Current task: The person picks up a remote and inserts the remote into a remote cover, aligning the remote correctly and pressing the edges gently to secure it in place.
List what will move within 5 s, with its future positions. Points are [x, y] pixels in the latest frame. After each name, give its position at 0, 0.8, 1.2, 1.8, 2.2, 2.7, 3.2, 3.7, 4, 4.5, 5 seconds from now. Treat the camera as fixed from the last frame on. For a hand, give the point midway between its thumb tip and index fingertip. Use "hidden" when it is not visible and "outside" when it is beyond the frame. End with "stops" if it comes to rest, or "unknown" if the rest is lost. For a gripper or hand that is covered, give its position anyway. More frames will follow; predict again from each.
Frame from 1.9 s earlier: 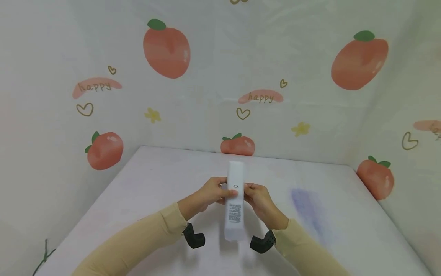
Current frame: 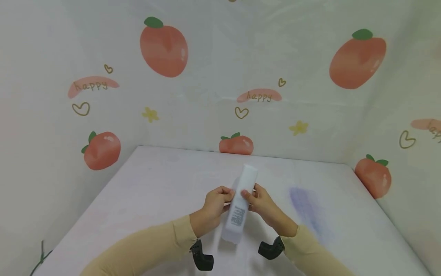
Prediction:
white remote in translucent cover: [240, 204] [241, 194] [241, 194] [240, 201] [235, 191] [232, 196] [234, 205] [237, 199] [239, 204] stops
left hand: [233, 193] [233, 179] [236, 182] [240, 191] [234, 181] [234, 182] [237, 193] [238, 188] [242, 194] [239, 192] [236, 197]
right hand: [240, 188] [241, 178] [240, 178] [239, 182] [240, 186] [239, 188] [240, 188] [245, 185] [241, 183] [243, 188] [243, 187]

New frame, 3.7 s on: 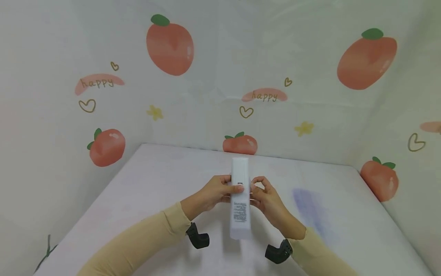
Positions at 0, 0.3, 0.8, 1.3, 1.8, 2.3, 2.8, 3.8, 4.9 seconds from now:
white remote in translucent cover: [240, 199] [243, 204] [244, 204] [246, 205] [246, 210] [242, 210] [245, 205] [246, 210] [240, 199]
left hand: [242, 187] [246, 194] [242, 192] [239, 196] [239, 197] [238, 190] [238, 187] [245, 198] [241, 187]
right hand: [249, 185] [245, 183] [247, 188] [246, 187] [243, 191] [240, 192] [244, 188] [242, 188] [246, 192]

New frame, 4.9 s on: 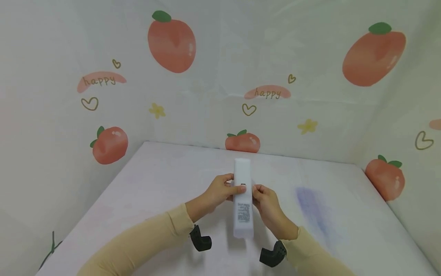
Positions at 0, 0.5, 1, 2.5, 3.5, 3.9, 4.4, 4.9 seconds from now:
white remote in translucent cover: [243, 198] [240, 208] [241, 203] [248, 205] [244, 203] [245, 199] [246, 206] [240, 188]
left hand: [243, 185] [241, 195] [242, 191] [241, 195] [240, 187] [241, 183] [246, 195] [238, 179]
right hand: [248, 190] [242, 192] [251, 182] [248, 188] [244, 185] [247, 180] [243, 185] [251, 185]

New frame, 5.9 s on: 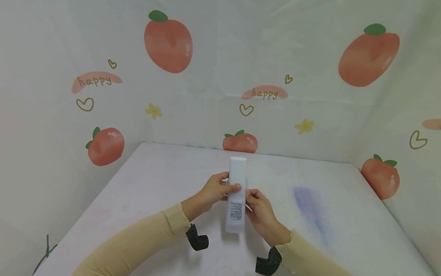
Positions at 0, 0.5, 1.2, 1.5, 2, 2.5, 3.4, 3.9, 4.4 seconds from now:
white remote in translucent cover: [236, 195] [235, 200] [234, 197] [235, 199] [241, 201] [245, 199] [246, 205] [248, 197] [246, 200]
left hand: [238, 183] [239, 189] [234, 186] [237, 187] [236, 185] [236, 196] [240, 191] [239, 183] [246, 191]
right hand: [244, 193] [242, 194] [242, 188] [242, 181] [245, 185] [246, 183] [248, 187] [250, 181] [246, 184]

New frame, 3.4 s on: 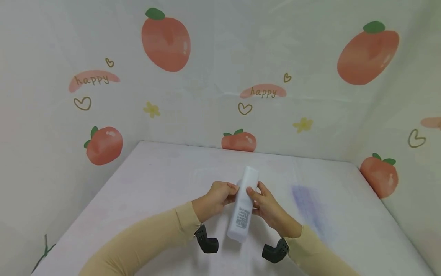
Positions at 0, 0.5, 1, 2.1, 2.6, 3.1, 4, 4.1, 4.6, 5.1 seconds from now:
white remote in translucent cover: [244, 204] [246, 196] [244, 200] [236, 197] [236, 201] [237, 198] [247, 200] stops

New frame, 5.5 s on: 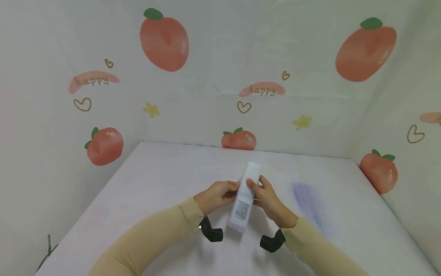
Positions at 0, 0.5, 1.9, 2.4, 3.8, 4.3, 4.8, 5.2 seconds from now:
left hand: [239, 185] [235, 177] [239, 178] [241, 180] [239, 185] [239, 189] [237, 180] [237, 180]

